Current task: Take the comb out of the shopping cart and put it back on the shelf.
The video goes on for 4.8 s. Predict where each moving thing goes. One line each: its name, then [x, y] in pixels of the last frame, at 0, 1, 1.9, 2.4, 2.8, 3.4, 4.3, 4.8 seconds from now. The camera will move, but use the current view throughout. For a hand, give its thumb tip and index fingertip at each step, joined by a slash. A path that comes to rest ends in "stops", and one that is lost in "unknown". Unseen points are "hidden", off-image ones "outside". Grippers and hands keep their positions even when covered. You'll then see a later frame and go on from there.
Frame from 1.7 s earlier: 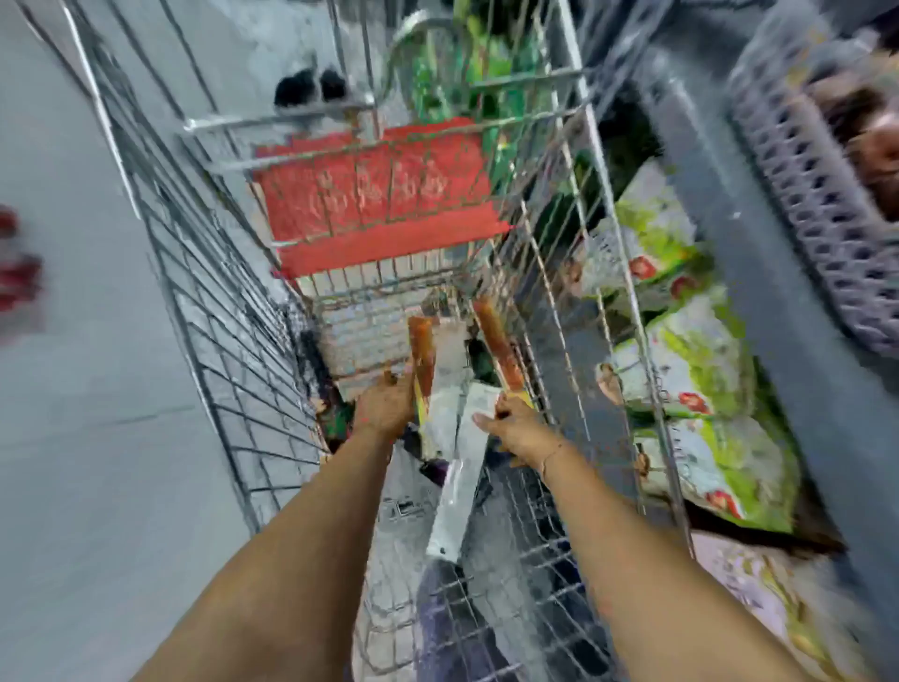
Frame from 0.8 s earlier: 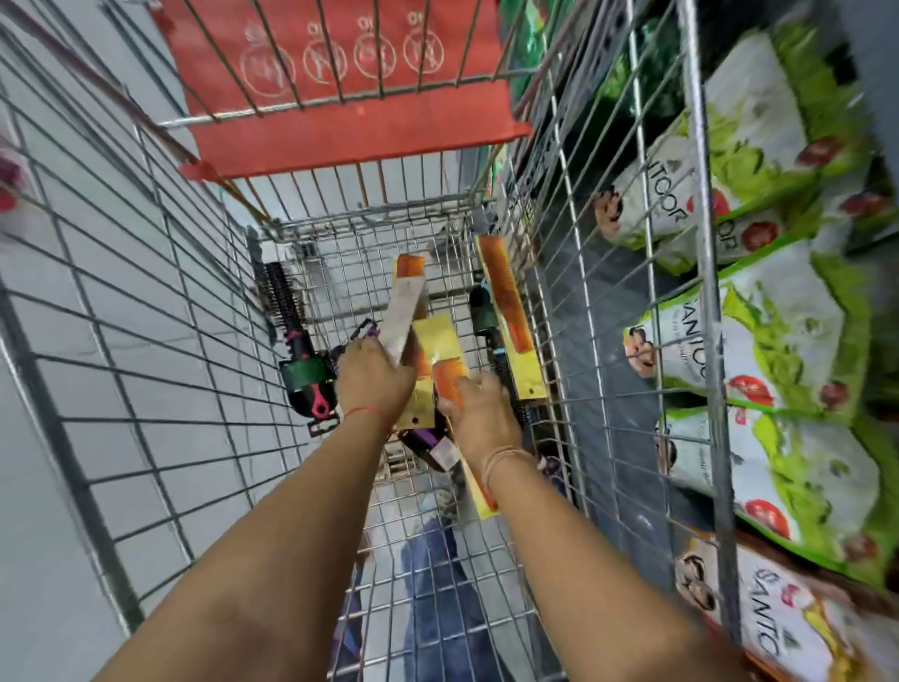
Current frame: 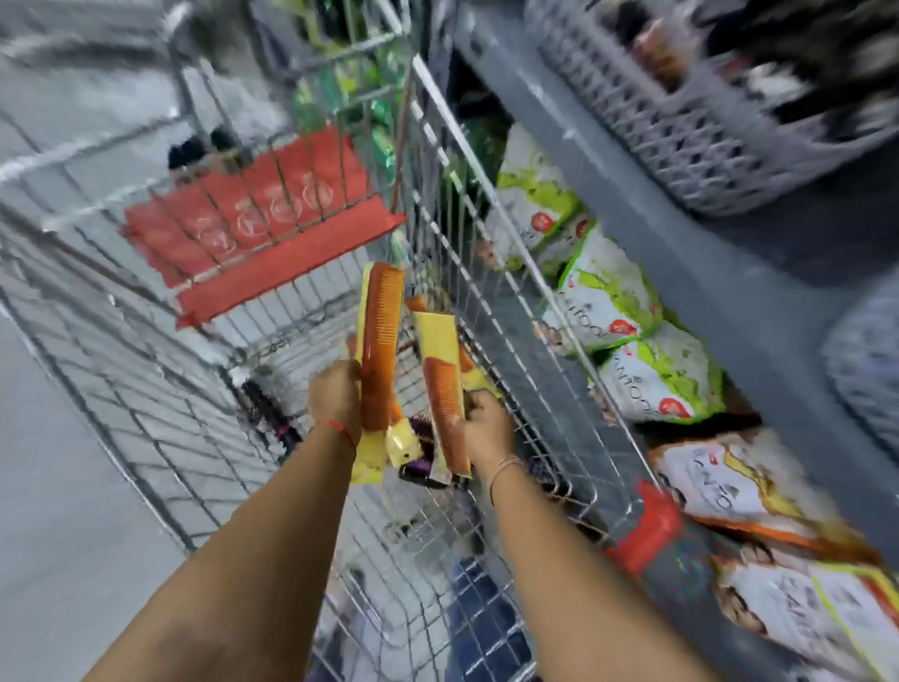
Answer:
orange comb on yellow card: [444, 394] hidden outside stops
orange comb on yellow card: [377, 366] outside outside stops
orange comb on yellow card: [399, 426] [399, 426] [399, 426] [399, 426] [387, 414] [376, 403] [563, 338] hidden
orange comb on yellow card: [471, 370] [471, 370] [471, 370] [471, 370] [438, 343] [421, 388] [571, 371] hidden

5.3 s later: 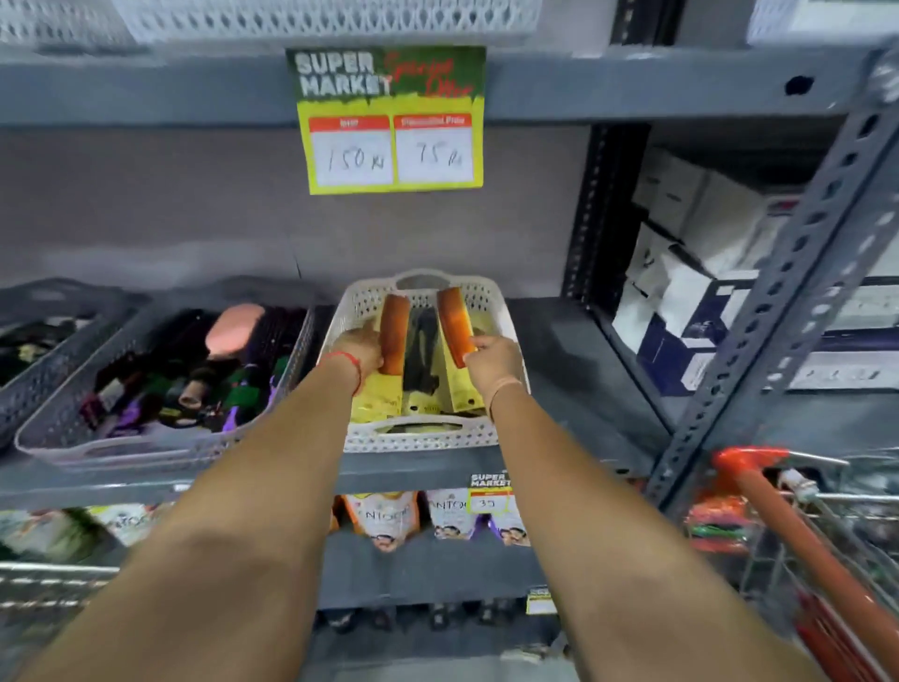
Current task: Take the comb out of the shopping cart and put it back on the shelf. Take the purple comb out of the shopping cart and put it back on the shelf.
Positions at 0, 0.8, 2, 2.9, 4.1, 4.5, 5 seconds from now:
orange comb on yellow card: [458, 346] [442, 357] stops
left hand: [374, 355]/[375, 341] [215, 319]/[184, 282] outside outside outside outside outside
right hand: [471, 358]/[468, 340] [217, 317]/[252, 272] outside outside outside outside outside

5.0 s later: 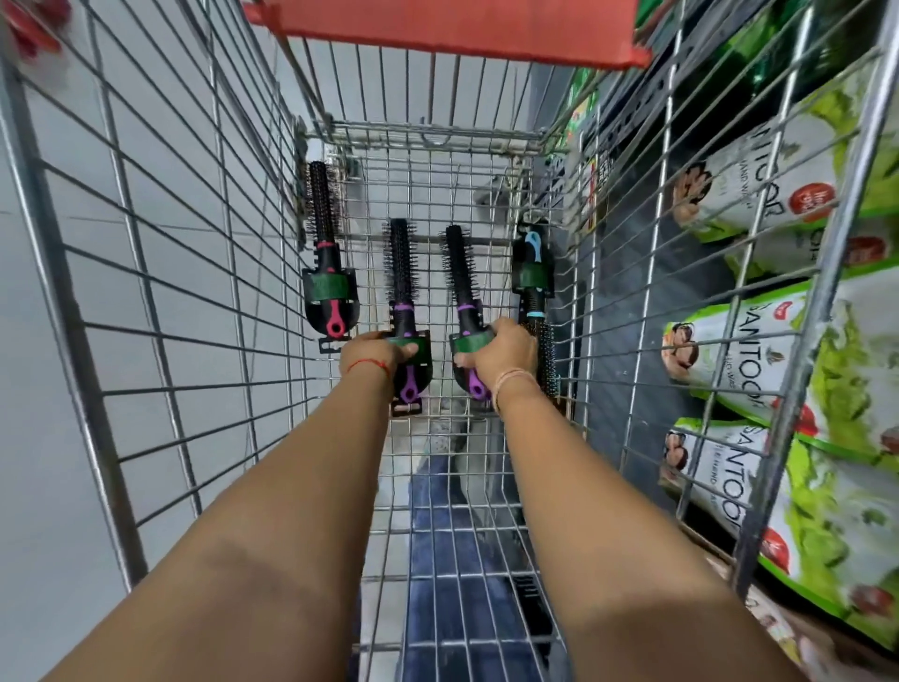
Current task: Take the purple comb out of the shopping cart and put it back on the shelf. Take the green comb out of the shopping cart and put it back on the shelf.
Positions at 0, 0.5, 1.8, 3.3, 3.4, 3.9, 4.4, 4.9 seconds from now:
purple and black round hairbrush: [405, 312] [489, 221] outside hidden hidden hidden hidden hidden
purple and black round hairbrush: [468, 312] [608, 281] outside hidden hidden hidden hidden hidden
pink and green round hairbrush: [326, 253] [326, 253] hidden [330, 238] [329, 238] [368, 241] [388, 255] [396, 257]
blue and green round hairbrush: [535, 312] hidden hidden [528, 300] [519, 303] [488, 325] [464, 306] [450, 300]
left hand: [415, 346]/[390, 336] [445, 294]/[468, 280] unknown
right hand: [460, 352]/[482, 336] [526, 359]/[577, 387] unknown

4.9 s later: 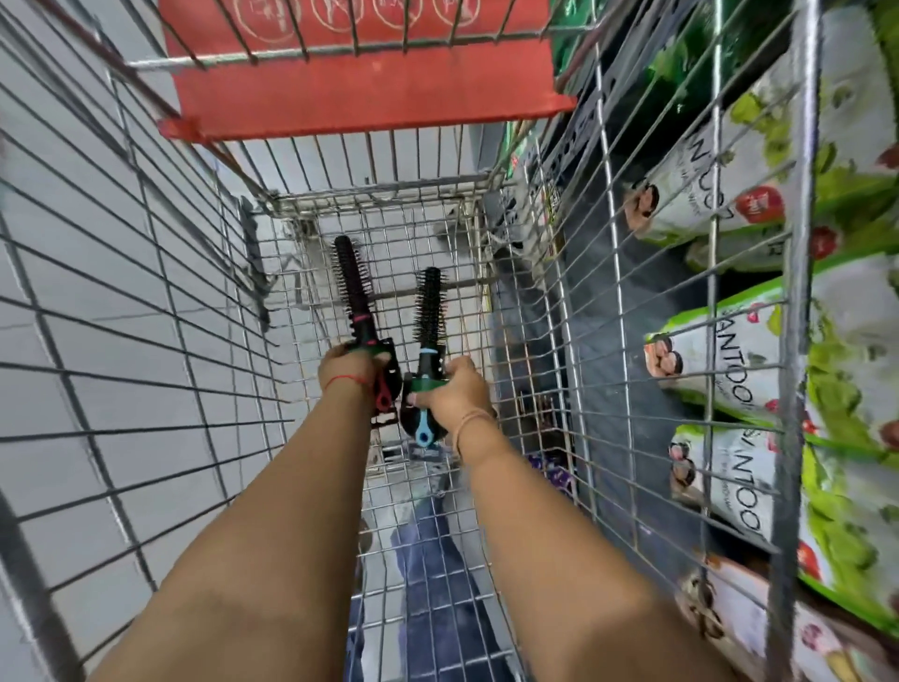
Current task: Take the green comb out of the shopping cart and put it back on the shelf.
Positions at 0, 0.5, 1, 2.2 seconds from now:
pink and green round hairbrush: [364, 323] [430, 288] hidden hidden
blue and green round hairbrush: [427, 356] [506, 328] hidden hidden
left hand: [391, 363]/[373, 352] [412, 352]/[441, 315] unknown
right hand: [406, 397]/[437, 376] [464, 386]/[499, 351] unknown

